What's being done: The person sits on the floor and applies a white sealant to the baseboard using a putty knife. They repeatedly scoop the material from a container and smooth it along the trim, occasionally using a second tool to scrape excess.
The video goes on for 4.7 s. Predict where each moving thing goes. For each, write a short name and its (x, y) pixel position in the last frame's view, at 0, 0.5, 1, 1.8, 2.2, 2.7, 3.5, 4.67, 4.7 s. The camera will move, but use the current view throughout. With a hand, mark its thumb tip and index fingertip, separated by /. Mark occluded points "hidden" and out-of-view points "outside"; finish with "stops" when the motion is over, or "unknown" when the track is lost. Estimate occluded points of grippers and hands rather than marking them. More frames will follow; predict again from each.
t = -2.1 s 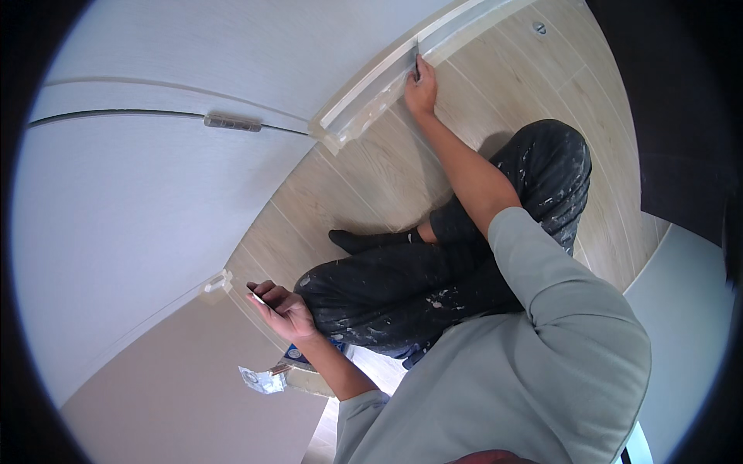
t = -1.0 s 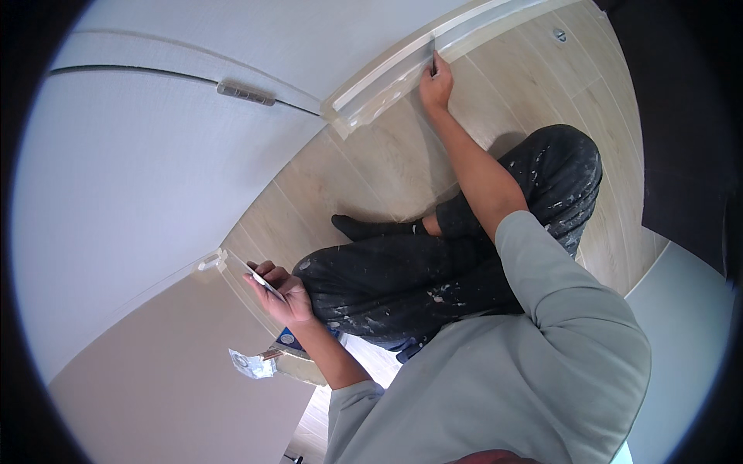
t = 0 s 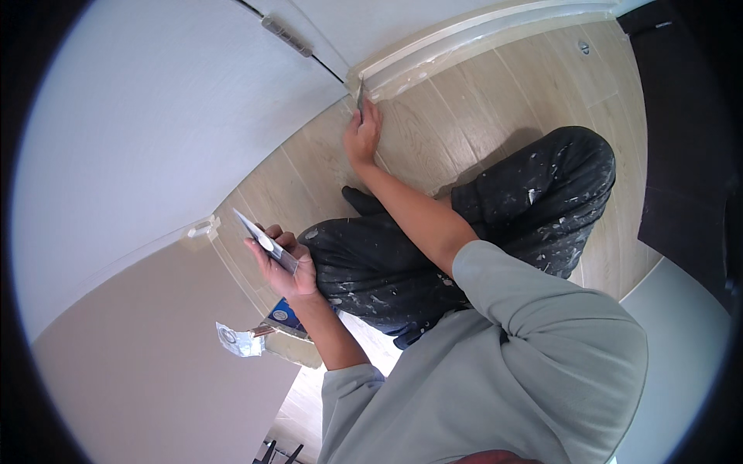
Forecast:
dark gray putty scraper: (360, 99) (393, 228) (445, 148) (438, 130) (457, 47) (467, 36) (386, 77) (412, 217) (416, 231)
blue steel putty scraper: (268, 242) (339, 217) (350, 245) (339, 203) (260, 249) (252, 253) (256, 251) (359, 206) (363, 208)
left hand: (249, 246)/(257, 227) (296, 212)/(332, 191) (285, 267)/(316, 218) (328, 221)/(323, 212) (245, 264)/(253, 244) (245, 263)/(244, 236) (244, 260)/(250, 240) (309, 199)/(350, 181) (318, 195)/(361, 179)
right hand: (354, 116)/(365, 98) (413, 231)/(379, 228) (462, 161)/(422, 133) (468, 117)/(437, 118) (454, 63)/(456, 50) (464, 50)/(470, 35) (382, 91)/(395, 68) (431, 213)/(402, 209) (437, 225)/(405, 236)

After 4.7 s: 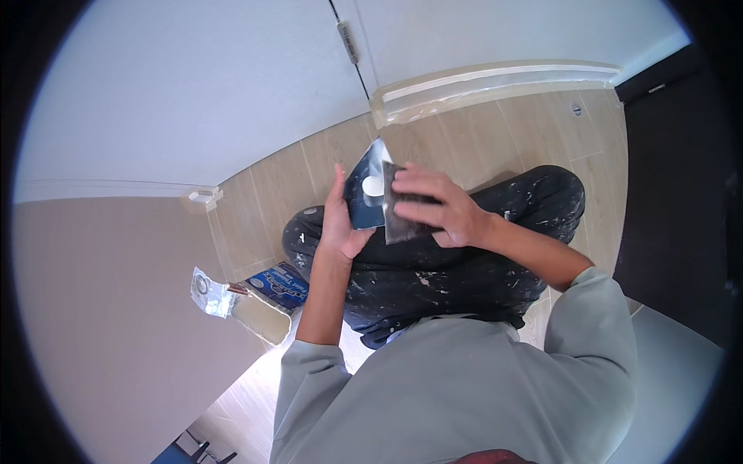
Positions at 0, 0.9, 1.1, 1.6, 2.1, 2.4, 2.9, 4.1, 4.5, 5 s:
dark gray putty scraper: (409, 205) (486, 89) (482, 90) (414, 106) (382, 126) (412, 204) (513, 157) (546, 303) (653, 202) (592, 225)
blue steel putty scraper: (367, 190) (282, 198) (276, 197) (283, 194) (293, 189) (368, 192) (376, 175) (511, 240) (486, 212) (529, 210)
left hand: (334, 169)/(371, 167) (254, 191)/(270, 181) (253, 190)/(267, 181) (257, 186)/(273, 176) (260, 184)/(284, 169) (336, 173)/(371, 168) (317, 178)/(349, 150) (498, 199)/(536, 215) (447, 194)/(473, 179) (514, 243)/(534, 196)
right hand: (426, 212)/(401, 200) (478, 100)/(487, 90) (471, 97)/(483, 87) (402, 119)/(422, 100) (386, 140)/(386, 124) (429, 218)/(404, 196) (519, 178)/(512, 150) (545, 310)/(539, 320) (636, 226)/(650, 192) (614, 220)/(595, 215)

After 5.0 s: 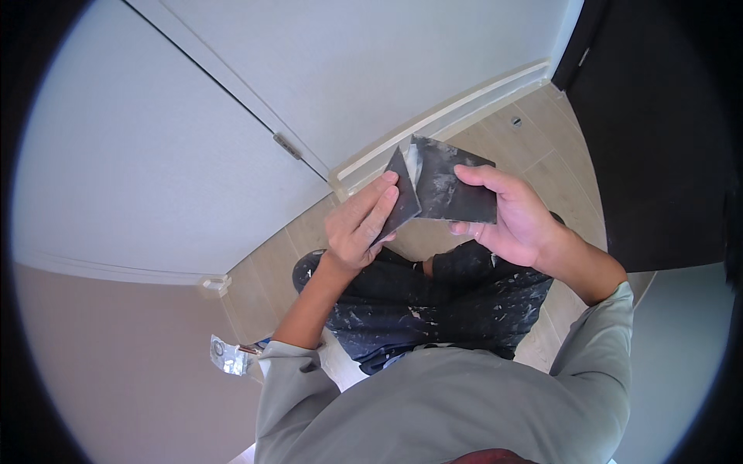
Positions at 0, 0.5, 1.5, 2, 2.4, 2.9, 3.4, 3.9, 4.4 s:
dark gray putty scraper: (450, 182) (488, 127) (487, 107) (466, 120) (434, 136) (400, 160) (421, 194) (442, 168) (420, 192)
blue steel putty scraper: (397, 197) (328, 231) (267, 288) (268, 286) (270, 281) (271, 282) (362, 220) (379, 209) (340, 166)
left hand: (401, 225)/(393, 185) (300, 225)/(315, 218) (260, 286)/(266, 272) (261, 284)/(266, 272) (264, 281)/(269, 268) (262, 282)/(268, 270) (332, 204)/(356, 200) (334, 194)/(366, 185) (304, 191)/(324, 168)
right hand: (468, 168)/(450, 174) (494, 127)/(486, 123) (485, 115)/(487, 109) (457, 129)/(465, 117) (428, 147)/(438, 134) (395, 171)/(406, 156) (425, 204)/(409, 183) (446, 179)/(435, 154) (435, 189)/(429, 176)

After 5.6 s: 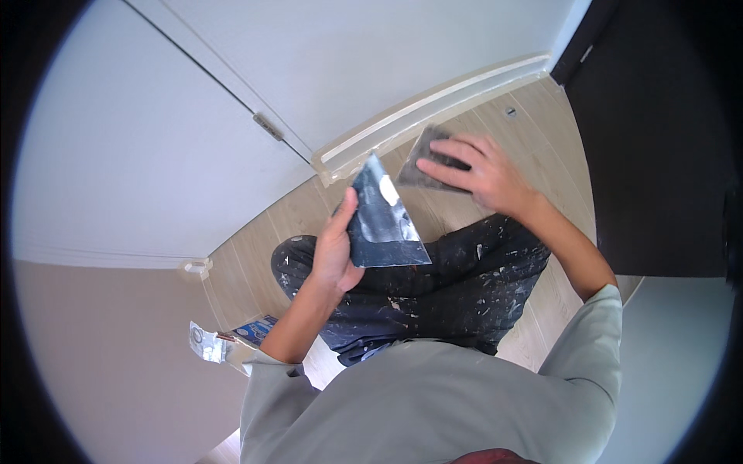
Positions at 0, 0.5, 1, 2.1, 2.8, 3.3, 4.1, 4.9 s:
dark gray putty scraper: (432, 161) (423, 189) (467, 105) (480, 96) (440, 111) (398, 133) (390, 195) (395, 204)
blue steel putty scraper: (381, 220) (375, 191) (260, 227) (248, 272) (246, 270) (250, 268) (336, 217) (316, 231)
left hand: (342, 190)/(373, 188) (378, 219)/(376, 184) (241, 221)/(254, 213) (235, 269)/(244, 261) (235, 264)/(245, 256) (238, 265)/(249, 256) (309, 205)/(329, 201) (324, 233)/(320, 196)
right hand: (455, 182)/(426, 165) (442, 173)/(425, 179) (470, 109)/(466, 106) (477, 100)/(480, 91) (437, 121)/(445, 106) (394, 145)/(405, 125) (398, 200)/(385, 172) (423, 172)/(394, 178)

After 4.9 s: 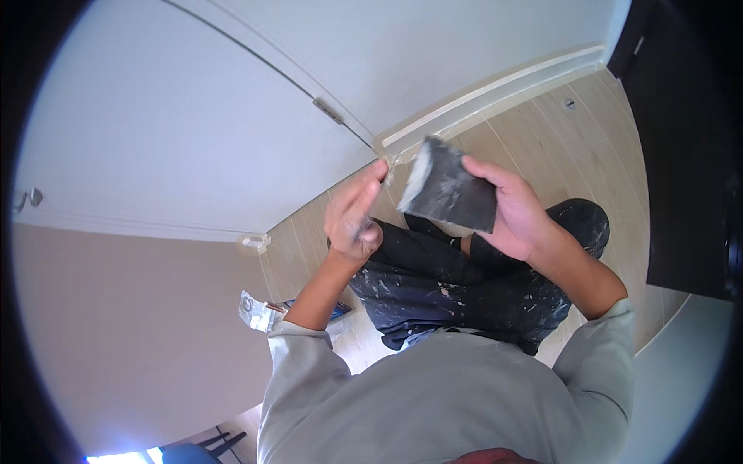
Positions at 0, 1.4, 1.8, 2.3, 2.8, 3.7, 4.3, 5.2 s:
dark gray putty scraper: (447, 188) (543, 79) (533, 82) (486, 101) (528, 100) (533, 88) (488, 105) (421, 143)
blue steel putty scraper: (368, 209) (312, 246) (310, 247) (314, 244) (312, 246) (310, 246) (315, 243) (319, 244)
left hand: (376, 211)/(374, 177) (299, 244)/(312, 236) (298, 243)/(312, 236) (302, 240)/(315, 234) (300, 244)/(312, 237) (299, 242)/(313, 235) (303, 238)/(315, 232) (305, 241)/(317, 235)
right hand: (474, 158)/(447, 162) (542, 84)/(544, 80) (528, 86)/(534, 78) (480, 112)/(491, 98) (524, 106)/(530, 98) (527, 94)/(534, 82) (482, 117)/(492, 100) (418, 153)/(428, 135)

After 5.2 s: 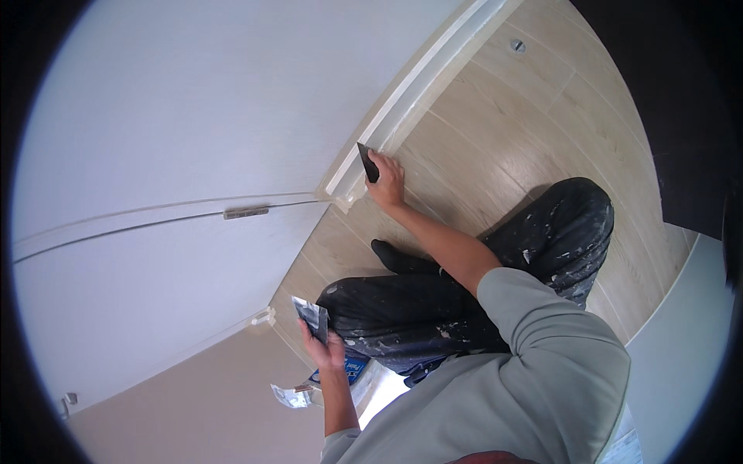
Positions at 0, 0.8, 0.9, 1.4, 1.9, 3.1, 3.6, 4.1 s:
dark gray putty scraper: (368, 164) (409, 348) (407, 320) (374, 371) (369, 363) (312, 430) (321, 429) (320, 422)
blue steel putty scraper: (312, 319) (390, 317) (399, 324) (353, 321) (338, 347) (334, 429) (341, 434) (339, 428)
small wooden-handled brush: hidden (301, 385) (301, 385) (301, 385) (301, 385) (315, 391) (319, 412) (328, 404)
left hand: (299, 322)/(306, 312) (360, 305)/(390, 295) (362, 314)/(387, 296) (315, 330)/(331, 306) (301, 351)/(317, 333) (332, 447)/(327, 432) stops
right hand: (369, 176)/(371, 152) (431, 349)/(398, 370) (438, 318)/(396, 344) (393, 391)/(364, 347) (368, 379)/(347, 337) (310, 382)/(298, 381) (329, 413)/(328, 403) (332, 404)/(334, 395)

